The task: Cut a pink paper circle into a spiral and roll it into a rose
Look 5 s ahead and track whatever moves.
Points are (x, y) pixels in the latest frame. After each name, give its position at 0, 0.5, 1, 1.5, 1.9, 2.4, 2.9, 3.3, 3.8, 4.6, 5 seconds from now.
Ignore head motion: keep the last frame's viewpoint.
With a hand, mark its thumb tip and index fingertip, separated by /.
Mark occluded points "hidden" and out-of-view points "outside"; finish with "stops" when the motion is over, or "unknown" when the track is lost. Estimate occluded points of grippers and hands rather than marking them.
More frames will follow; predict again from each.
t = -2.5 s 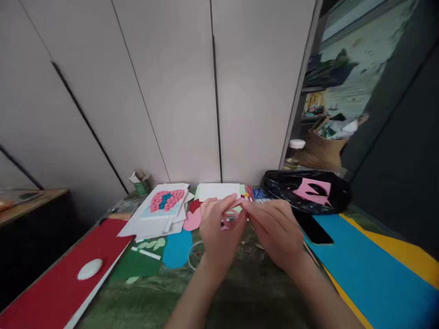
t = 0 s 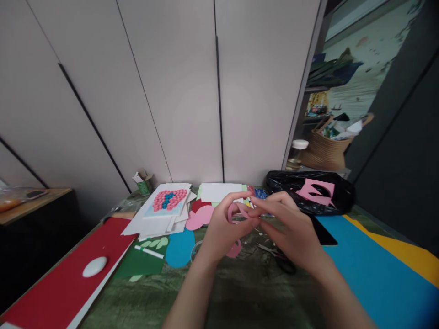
pink paper spiral: (235, 218) (254, 236) (246, 238) (250, 238) (252, 235) (247, 237) (250, 240) (249, 232) (254, 237) (248, 237) (256, 229)
left hand: (258, 221)/(252, 195) (258, 213)/(247, 192) (254, 213)/(242, 189) (254, 219)/(248, 196) (261, 215)/(254, 195) (258, 215)/(250, 194) (255, 218)/(248, 195) (257, 216)/(250, 195) (263, 221)/(257, 200) (259, 219)/(252, 198) (267, 219)/(258, 199)
right hand: (260, 213)/(249, 198) (258, 210)/(252, 198) (259, 212)/(246, 199) (256, 216)/(238, 203) (257, 210)/(247, 198) (258, 213)/(247, 199) (258, 219)/(237, 207) (260, 211)/(247, 194) (261, 211)/(244, 201) (259, 213)/(242, 198) (263, 211)/(250, 196)

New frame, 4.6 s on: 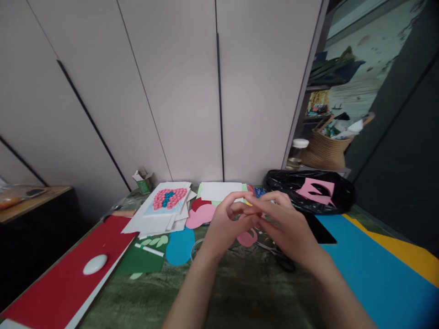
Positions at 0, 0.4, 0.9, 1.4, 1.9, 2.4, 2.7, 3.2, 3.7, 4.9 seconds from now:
pink paper spiral: (248, 235) (256, 227) (246, 232) (244, 240) (259, 227) (250, 231) (251, 230) (260, 228) (258, 231) (257, 224)
left hand: (259, 218)/(252, 196) (268, 218)/(259, 197) (262, 216)/(253, 196) (261, 219)/(257, 200) (267, 216)/(262, 202) (254, 211)/(250, 195) (247, 215)/(246, 196) (255, 209)/(251, 194) (258, 211)/(252, 195) (261, 214)/(253, 195)
right hand: (259, 212)/(242, 197) (263, 209)/(251, 195) (260, 212)/(250, 194) (260, 214)/(244, 198) (262, 211)/(249, 200) (257, 212)/(246, 197) (253, 214)/(233, 204) (255, 207)/(245, 190) (255, 207)/(243, 195) (256, 208)/(246, 198)

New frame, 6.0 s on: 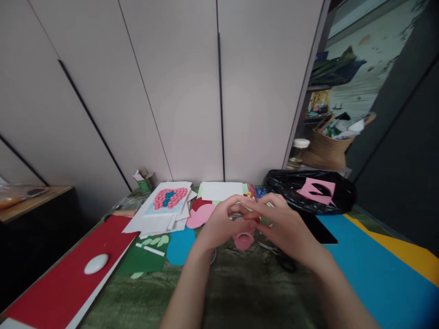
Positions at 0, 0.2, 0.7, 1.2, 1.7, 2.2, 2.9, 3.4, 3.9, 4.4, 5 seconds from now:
pink paper spiral: (244, 237) (252, 224) (251, 220) (245, 228) (252, 221) (251, 221) (248, 223) (241, 211) (257, 213) (251, 216) (253, 210)
left hand: (257, 225)/(255, 203) (263, 213)/(258, 197) (259, 208)/(253, 195) (251, 220)/(250, 200) (257, 212)/(253, 193) (257, 210)/(251, 193) (256, 212)/(249, 194) (253, 209)/(244, 190) (253, 210)/(246, 195) (251, 209)/(244, 194) (255, 213)/(254, 198)
right hand: (257, 217)/(237, 203) (259, 206)/(254, 184) (256, 204)/(252, 183) (252, 216)/(233, 202) (258, 207)/(245, 190) (260, 206)/(247, 193) (256, 210)/(251, 189) (256, 210)/(254, 186) (260, 206)/(258, 188) (257, 209)/(252, 189) (266, 203)/(266, 180)

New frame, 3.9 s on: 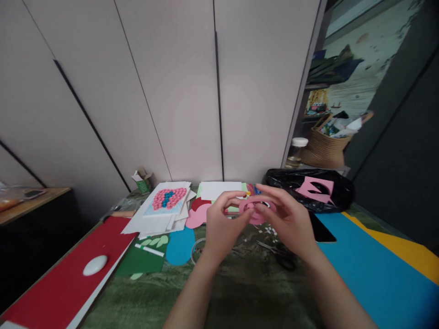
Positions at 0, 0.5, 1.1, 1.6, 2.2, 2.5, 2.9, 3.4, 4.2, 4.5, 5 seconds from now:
pink paper spiral: (255, 212) (250, 215) (252, 209) (245, 209) (237, 209) (239, 211) (240, 215) (244, 223) (239, 224) (254, 213) (238, 195)
left hand: (251, 209)/(245, 194) (249, 208)/(242, 194) (253, 212)/(253, 197) (249, 213)/(252, 191) (257, 226)/(250, 188) (258, 227)/(251, 190) (262, 238)/(262, 199) (261, 223)/(255, 201) (225, 191)/(222, 184) (225, 194)/(222, 186) (235, 195)/(225, 187)
right hand: (258, 206)/(256, 187) (255, 208)/(250, 188) (264, 202)/(264, 179) (255, 209)/(248, 190) (261, 220)/(245, 203) (259, 222)/(243, 206) (260, 232)/(238, 211) (262, 224)/(245, 201) (248, 216)/(244, 218) (273, 205)/(271, 206) (271, 198)/(267, 195)

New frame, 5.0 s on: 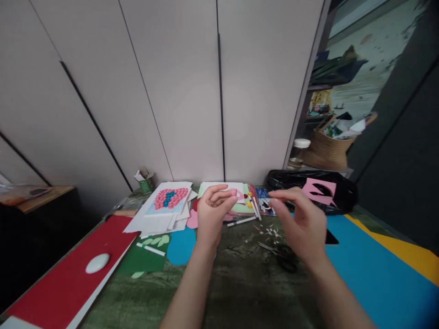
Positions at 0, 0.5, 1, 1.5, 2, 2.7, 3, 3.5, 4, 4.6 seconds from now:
pink paper spiral: (239, 196) (241, 208) (240, 214) (243, 213) (247, 212) (247, 197) (257, 202) (257, 198) (255, 198) (252, 198)
left hand: (236, 196)/(226, 187) (248, 209)/(242, 192) (249, 215)/(248, 192) (251, 217)/(250, 193) (252, 215)/(253, 191) (245, 205)/(234, 191) (253, 212)/(243, 194) (250, 213)/(254, 197) (249, 213)/(257, 195) (247, 212)/(245, 188)
right hand: (272, 199)/(269, 196) (255, 209)/(250, 203) (257, 215)/(253, 211) (258, 216)/(255, 211) (260, 218)/(254, 213) (245, 217)/(245, 230) (260, 206)/(261, 222) (264, 209)/(263, 217) (263, 210)/(263, 218) (258, 213)/(253, 212)

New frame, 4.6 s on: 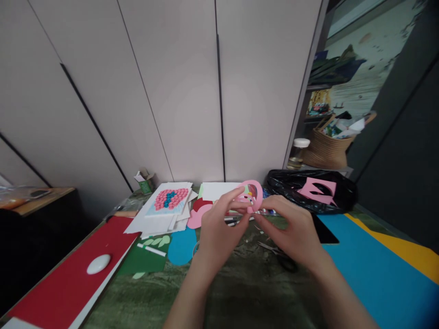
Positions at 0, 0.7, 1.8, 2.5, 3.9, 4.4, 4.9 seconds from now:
pink paper spiral: (252, 198) (247, 201) (249, 197) (255, 222) (261, 223) stops
left hand: (247, 212)/(245, 188) (247, 215)/(243, 183) (254, 210)/(237, 184) (254, 221)/(256, 216) (255, 210)/(246, 204) (254, 218)/(251, 211) (259, 222)/(254, 208)

